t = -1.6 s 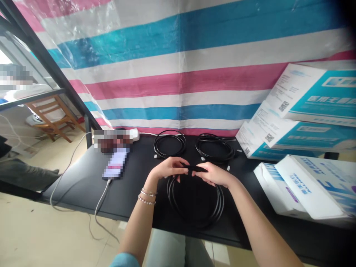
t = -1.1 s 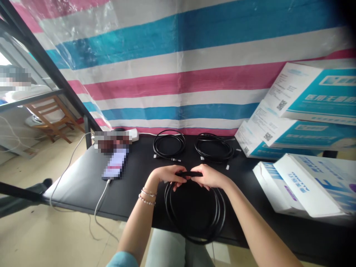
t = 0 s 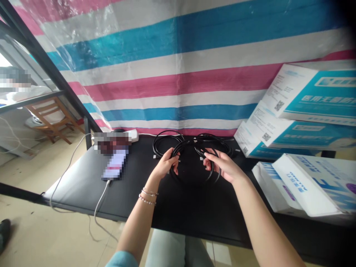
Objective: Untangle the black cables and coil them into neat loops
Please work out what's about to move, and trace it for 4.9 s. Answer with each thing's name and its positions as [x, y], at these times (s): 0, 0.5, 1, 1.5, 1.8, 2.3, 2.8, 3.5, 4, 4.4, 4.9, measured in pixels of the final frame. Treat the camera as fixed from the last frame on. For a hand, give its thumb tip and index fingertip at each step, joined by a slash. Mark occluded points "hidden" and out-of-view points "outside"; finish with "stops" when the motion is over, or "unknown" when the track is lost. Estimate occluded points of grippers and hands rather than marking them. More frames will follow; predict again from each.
coiled black cable: [195, 164] [196, 167] [193, 172] [188, 156] [183, 151] [188, 163] [188, 167] [178, 147] [171, 143] [181, 148] [186, 150]
left hand: [181, 156]/[179, 154] [184, 159]/[180, 160] [185, 157]/[180, 161] [173, 146]/[169, 152] [169, 144]/[166, 152] [177, 150]/[174, 151] [179, 151]/[171, 152] [162, 142]/[158, 150] [156, 142]/[154, 152] [169, 145]/[165, 150] [168, 145]/[172, 148]
right hand: [205, 153]/[203, 151] [206, 150]/[202, 156] [199, 155]/[196, 156] [205, 155]/[200, 149] [200, 153]/[195, 152] [202, 151]/[202, 157] [198, 155]/[196, 157] [202, 155]/[196, 150] [195, 169]/[188, 155] [196, 156]/[196, 156] [200, 154]/[203, 156]

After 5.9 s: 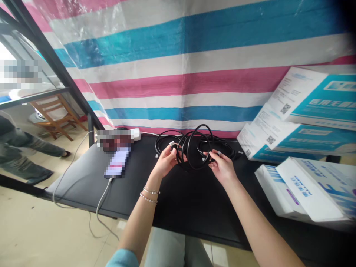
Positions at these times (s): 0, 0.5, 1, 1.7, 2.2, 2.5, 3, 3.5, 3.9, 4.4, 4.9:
left hand: [177, 149]/[180, 147] [172, 146]/[174, 144] [159, 141]/[161, 139] [159, 141]/[161, 139] [171, 147]/[174, 144] [171, 146]/[174, 143] [160, 142]/[163, 139] [170, 145]/[174, 143] [157, 140]/[160, 138] [169, 144]/[172, 141] [169, 144]/[171, 141]
right hand: [207, 152]/[214, 151] [208, 153]/[212, 150] [213, 152]/[213, 147] [215, 149]/[214, 147] [211, 151]/[214, 150] [211, 151]/[213, 150] [211, 152]/[210, 150] [209, 153]/[212, 150] [212, 152]/[211, 149] [209, 152]/[211, 151] [208, 153]/[210, 152]

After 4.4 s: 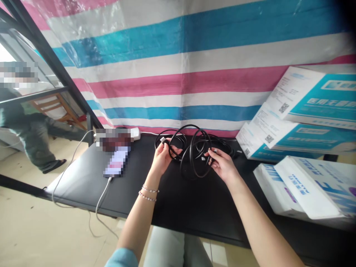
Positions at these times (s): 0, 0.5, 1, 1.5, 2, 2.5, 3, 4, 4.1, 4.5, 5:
left hand: [168, 143]/[171, 141] [168, 144]/[171, 141] [157, 140]/[160, 137] [157, 141]/[160, 136] [168, 144]/[173, 141] [156, 140]/[160, 136] [166, 144]/[170, 140] [152, 139]/[155, 136] [153, 139]/[156, 136] [150, 139]/[153, 136] [165, 142]/[169, 140]
right hand: [208, 151]/[210, 150] [207, 152]/[209, 151] [215, 151]/[214, 147] [219, 148]/[219, 145] [206, 151]/[210, 150] [205, 153]/[205, 150] [207, 151]/[211, 151] [210, 152]/[210, 149] [210, 152]/[210, 149] [212, 151]/[211, 148] [207, 151]/[209, 151]

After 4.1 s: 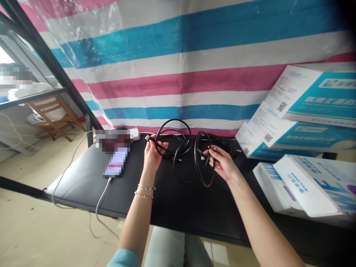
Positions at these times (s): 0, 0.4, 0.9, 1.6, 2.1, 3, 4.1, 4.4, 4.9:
left hand: [152, 139]/[155, 136] [149, 139]/[152, 136] [164, 142]/[168, 140] [172, 144]/[176, 145] [172, 145]/[174, 145] [168, 143]/[170, 145] [168, 142]/[172, 143] [169, 143]/[173, 143] [179, 150]/[170, 145]
right hand: [209, 151]/[209, 148] [211, 150]/[210, 147] [206, 151]/[208, 151] [206, 149]/[211, 153] [204, 151]/[210, 153] [209, 153]/[212, 151] [203, 151]/[207, 151] [202, 152]/[206, 153] [201, 153]/[204, 148]

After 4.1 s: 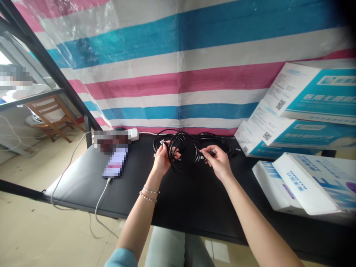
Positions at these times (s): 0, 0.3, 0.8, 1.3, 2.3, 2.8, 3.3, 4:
coiled black cable: [184, 151] [184, 153] [183, 153] [183, 150] [188, 157] [190, 156] [192, 160] [191, 168]
left hand: [166, 142]/[170, 142] [168, 143]/[171, 143] [177, 149]/[168, 145] [172, 146]/[165, 152] [177, 149]/[173, 150] [180, 151]/[174, 152] [181, 155]/[178, 155] [182, 154]/[183, 148]
right hand: [202, 150]/[205, 151] [201, 151]/[205, 152] [200, 153]/[203, 147] [207, 148]/[212, 144] [201, 150]/[199, 154] [204, 148]/[204, 155] [202, 149]/[204, 156] [196, 156]/[195, 157]

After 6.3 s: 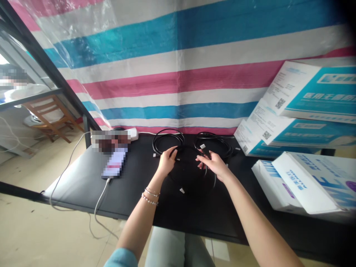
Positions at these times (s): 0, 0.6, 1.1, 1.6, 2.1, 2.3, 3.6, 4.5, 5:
coiled black cable: [191, 169] [191, 170] [191, 167] [199, 150] [207, 143] [195, 146] [189, 150] [188, 162] [188, 157]
right hand: [197, 156]/[198, 152] [197, 158]/[196, 154] [197, 153]/[204, 160] [213, 143]/[218, 155] [227, 141]/[227, 157] [211, 146]/[214, 160] [209, 147]/[209, 157] [199, 151]/[208, 162] [200, 151]/[209, 163]

